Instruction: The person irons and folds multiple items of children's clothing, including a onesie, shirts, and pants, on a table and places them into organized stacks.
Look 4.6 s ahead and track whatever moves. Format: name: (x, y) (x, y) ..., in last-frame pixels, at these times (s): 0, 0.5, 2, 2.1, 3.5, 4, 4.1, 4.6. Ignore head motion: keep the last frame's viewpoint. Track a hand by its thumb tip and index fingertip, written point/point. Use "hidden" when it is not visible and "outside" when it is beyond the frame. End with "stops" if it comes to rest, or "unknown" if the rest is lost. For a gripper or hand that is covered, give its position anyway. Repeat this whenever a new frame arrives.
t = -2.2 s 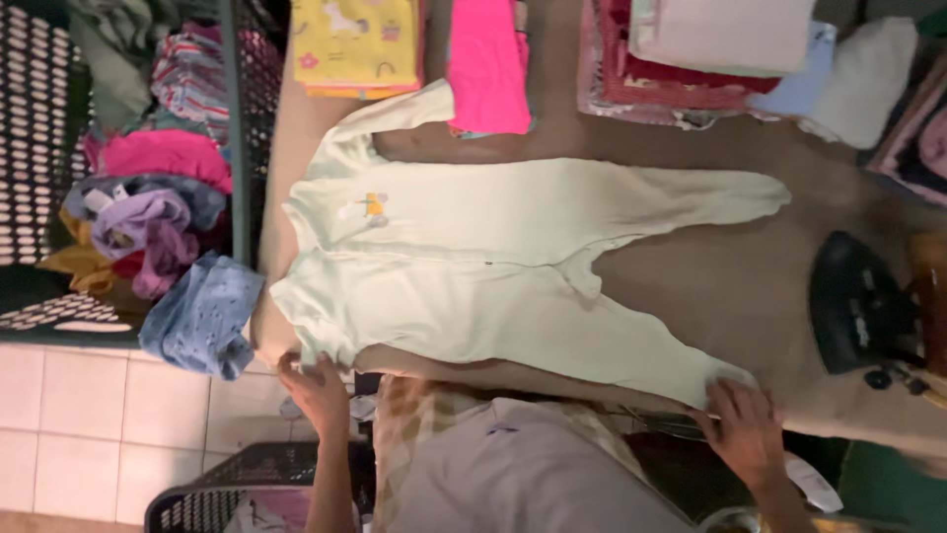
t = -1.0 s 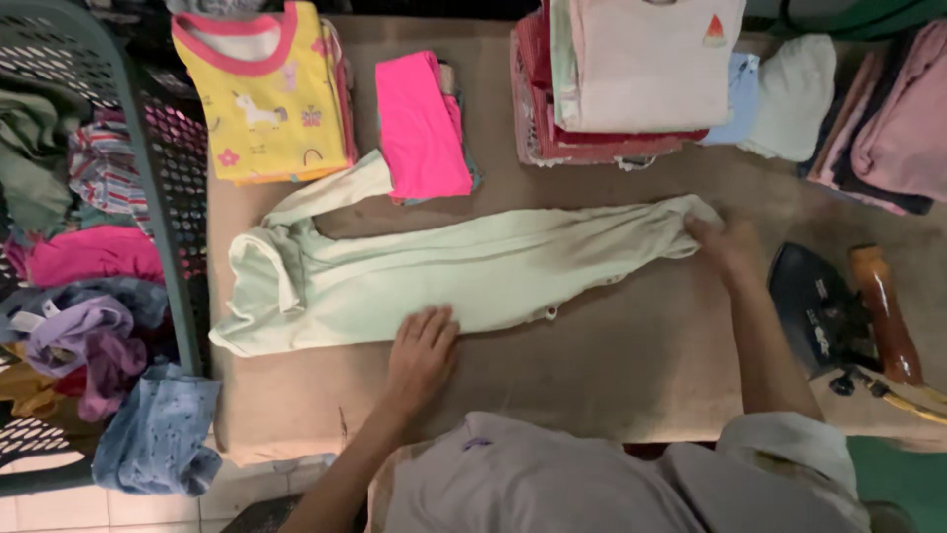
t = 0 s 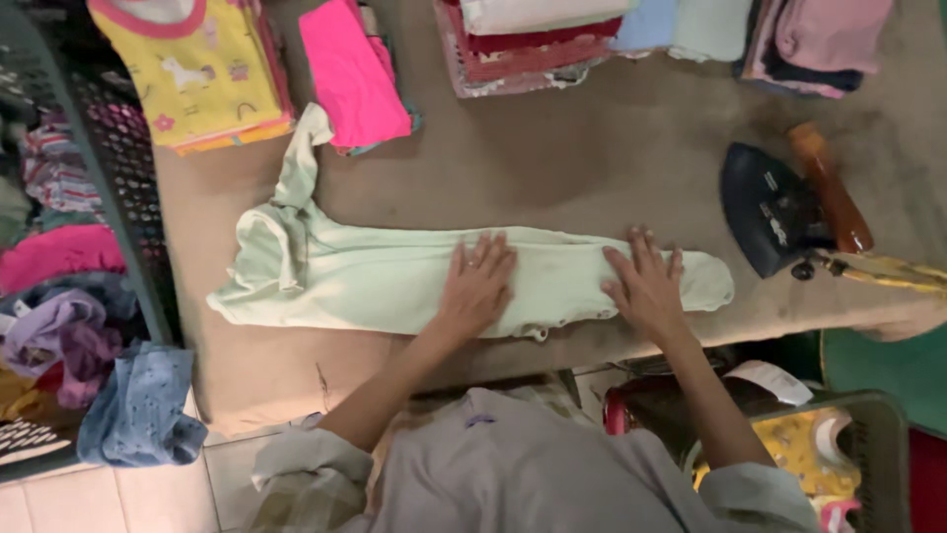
pale green baby onesie: (451, 284) (398, 296) (372, 319) (371, 316) (374, 322) (372, 324) (365, 321) (390, 327)
left hand: (507, 291)/(510, 253) (370, 300)/(357, 284) (237, 340)/(203, 325) (239, 339)/(203, 325) (296, 317)/(263, 285) (209, 267)/(256, 264) (213, 259)/(265, 268) (238, 296)/(225, 294)
right hand: (607, 284)/(612, 250) (349, 243)/(335, 222) (312, 182)/(320, 163) (307, 168)/(315, 151) (279, 170)/(267, 163) (239, 254)/(232, 236) (232, 374)/(224, 361) (283, 364)/(252, 320)

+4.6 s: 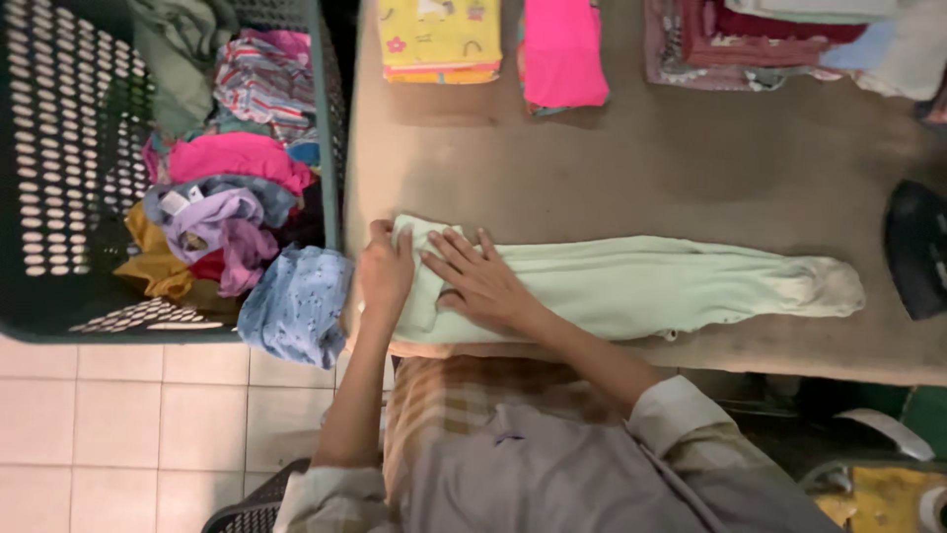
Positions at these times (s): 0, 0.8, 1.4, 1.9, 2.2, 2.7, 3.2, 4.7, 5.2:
pale green baby onesie: (592, 289) (611, 299) (665, 293) (630, 279) (628, 285) (628, 285) (628, 285) (680, 285) (677, 316)
black iron with wooden handle: (919, 249) (919, 249) (919, 249) (874, 242) (617, 232) (488, 293) (724, 241) (906, 215) (906, 215)
left hand: (407, 229)/(391, 225) (459, 284)/(435, 248) (622, 262)/(619, 251) (446, 283)/(408, 251) (378, 283)/(340, 261) (306, 340)/(269, 326) (442, 264)/(419, 241) (710, 300)/(704, 277) (472, 278)/(519, 279)
right hand: (440, 303)/(425, 254) (772, 299)/(790, 290) (924, 292)/outside (921, 276)/outside (670, 242)/(669, 211) (523, 298)/(502, 290) (781, 246)/(786, 220) (840, 295)/(864, 301) (584, 318)/(606, 303)

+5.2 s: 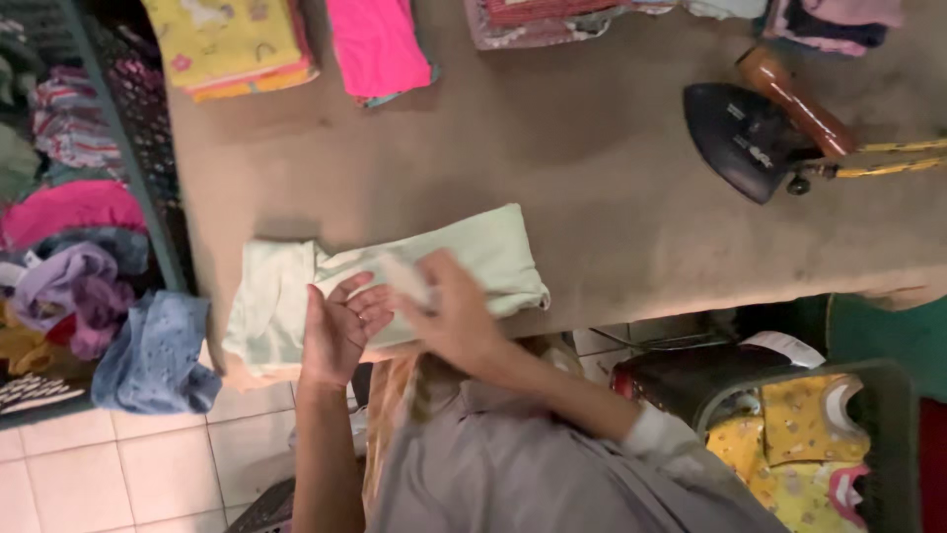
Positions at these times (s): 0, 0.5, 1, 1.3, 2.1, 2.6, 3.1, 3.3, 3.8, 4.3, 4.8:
pale green baby onesie: (392, 281) (342, 298) (355, 287) (364, 287) (342, 294) (398, 268) (368, 275) (375, 277) (351, 279) (451, 253) (510, 228)
left hand: (309, 283)/(366, 274) (345, 289)/(322, 276) (470, 231)/(455, 210) (502, 212)/(492, 204) (337, 271)/(317, 258) (482, 323)/(454, 264) (317, 257)/(358, 259) (355, 276)/(348, 267) (342, 284)/(304, 255) (473, 277)/(444, 232) (522, 263)/(495, 211)
right hand: (399, 299)/(423, 279) (487, 297)/(470, 265) (520, 301)/(516, 283) (526, 314)/(517, 302) (457, 306)/(447, 266) (541, 251)/(537, 234) (407, 292)/(396, 254) (438, 257)/(433, 238) (409, 304)/(400, 263) (515, 199)/(523, 201) (528, 227)/(537, 173)

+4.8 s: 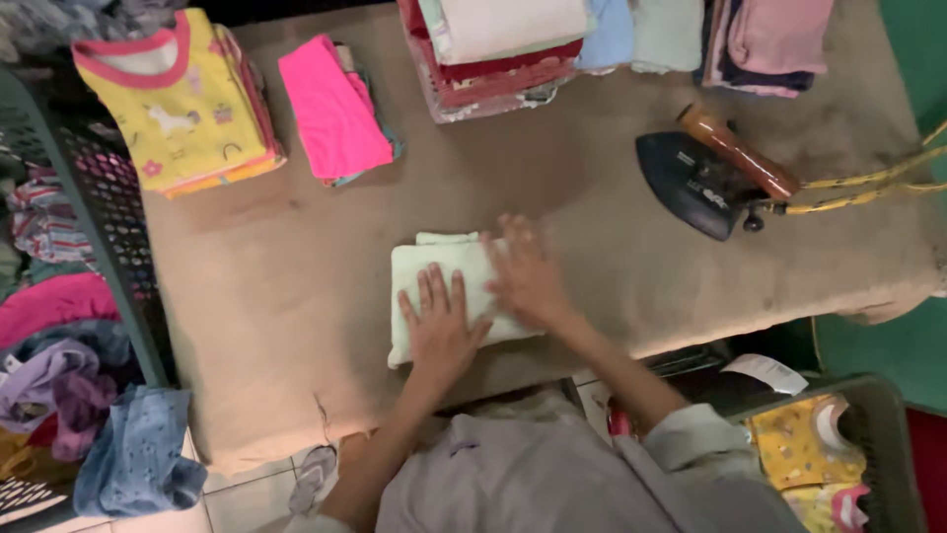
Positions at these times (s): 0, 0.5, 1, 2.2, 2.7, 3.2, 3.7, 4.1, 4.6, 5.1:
pale green baby onesie: (466, 292) (450, 288) (416, 271) (426, 297) (423, 260) (406, 297) (397, 288) (378, 280) (378, 280) (369, 286)
black iron with wooden handle: (700, 178) (682, 161) (431, 293) (625, 227) (625, 227) (625, 227) (619, 218) (543, 246) (391, 299) (528, 210)
left hand: (485, 318)/(453, 271) (385, 338)/(375, 333) (256, 341)/(241, 330) (397, 334)/(389, 315) (362, 223)/(425, 221) (361, 261)/(348, 257) (356, 260)/(345, 263) (293, 264)/(294, 264) (227, 317)/(227, 311) (357, 259)/(347, 259)
right hand: (487, 282)/(489, 231) (705, 150)/(709, 113) (454, 293)/(441, 280) (529, 273)/(556, 247) (456, 341)/(425, 310) (472, 345)/(485, 343) (638, 222)/(657, 181) (572, 241)/(575, 213) (407, 299)/(393, 290) (545, 199)/(549, 174)

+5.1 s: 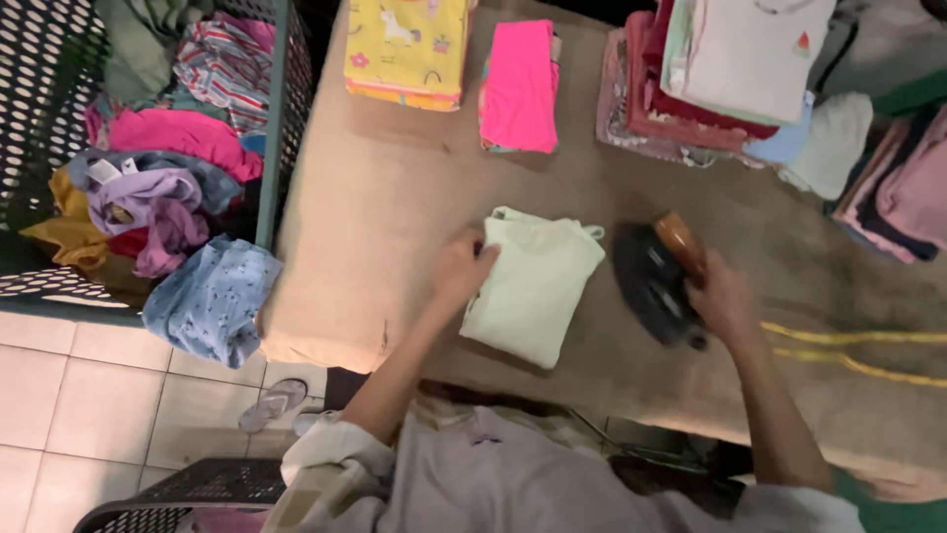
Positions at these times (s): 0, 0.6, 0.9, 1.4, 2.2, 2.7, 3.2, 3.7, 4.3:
pale green baby onesie: (530, 286) (536, 289) (516, 254) (399, 6) (429, 35) stops
black iron with wooden handle: (661, 281) (736, 307) (736, 307) (736, 307) (736, 307) (736, 307) (755, 321) (822, 341) (822, 341)
pink leggings with gold waistband: (180, 139) (180, 139) (180, 139) (180, 139) (186, 182) (296, 169) (538, 293) (539, 297) (828, 368)
left hand: (496, 247)/(483, 242) (505, 265)/(498, 268) (483, 234)/(490, 227) outside (229, 208)/(221, 198) (415, 220)/(391, 182) (613, 326)/(624, 307) (653, 292)/(663, 275) (809, 302)/(830, 258)
right hand: (687, 282)/(704, 262) (579, 311)/(596, 318) (550, 262)/(557, 263) (454, 11)/outside (446, 250)/(454, 225) (479, 237)/(488, 216) (775, 309)/(806, 295) (611, 373)/(636, 357) outside

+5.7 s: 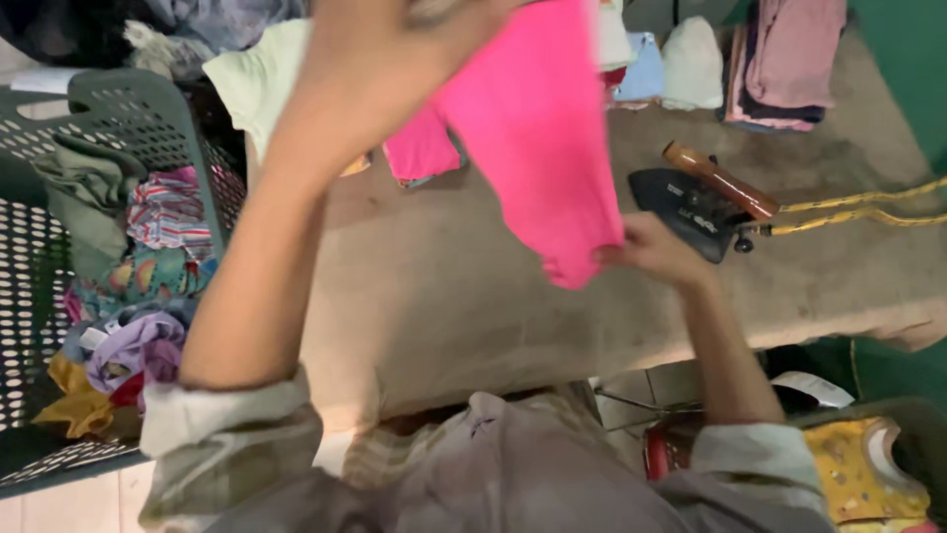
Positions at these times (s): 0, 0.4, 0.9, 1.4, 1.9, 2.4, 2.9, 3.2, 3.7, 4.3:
pink leggings with gold waistband: (540, 126) (477, 275) (481, 285) (479, 293) (436, 292) (459, 285) (440, 276) (445, 275) (436, 275) (455, 269)
left hand: (486, 30)/outside (354, 274)/(334, 268) (486, 298)/(476, 265) (537, 333)/(528, 288) (471, 281)/(466, 282) (425, 278)/(411, 266) (408, 269)/(403, 262) (419, 271)/(414, 260) (400, 249)/(395, 248) (418, 278)/(403, 276)
right hand: (597, 261)/(587, 238) (606, 254)/(608, 243) (610, 271)/(620, 269) (595, 276)/(619, 270) (548, 273)/(549, 270) (545, 277)/(554, 277) (489, 252)/(495, 240) (460, 328)/(454, 280) (437, 254)/(447, 242) (716, 203)/(737, 179)

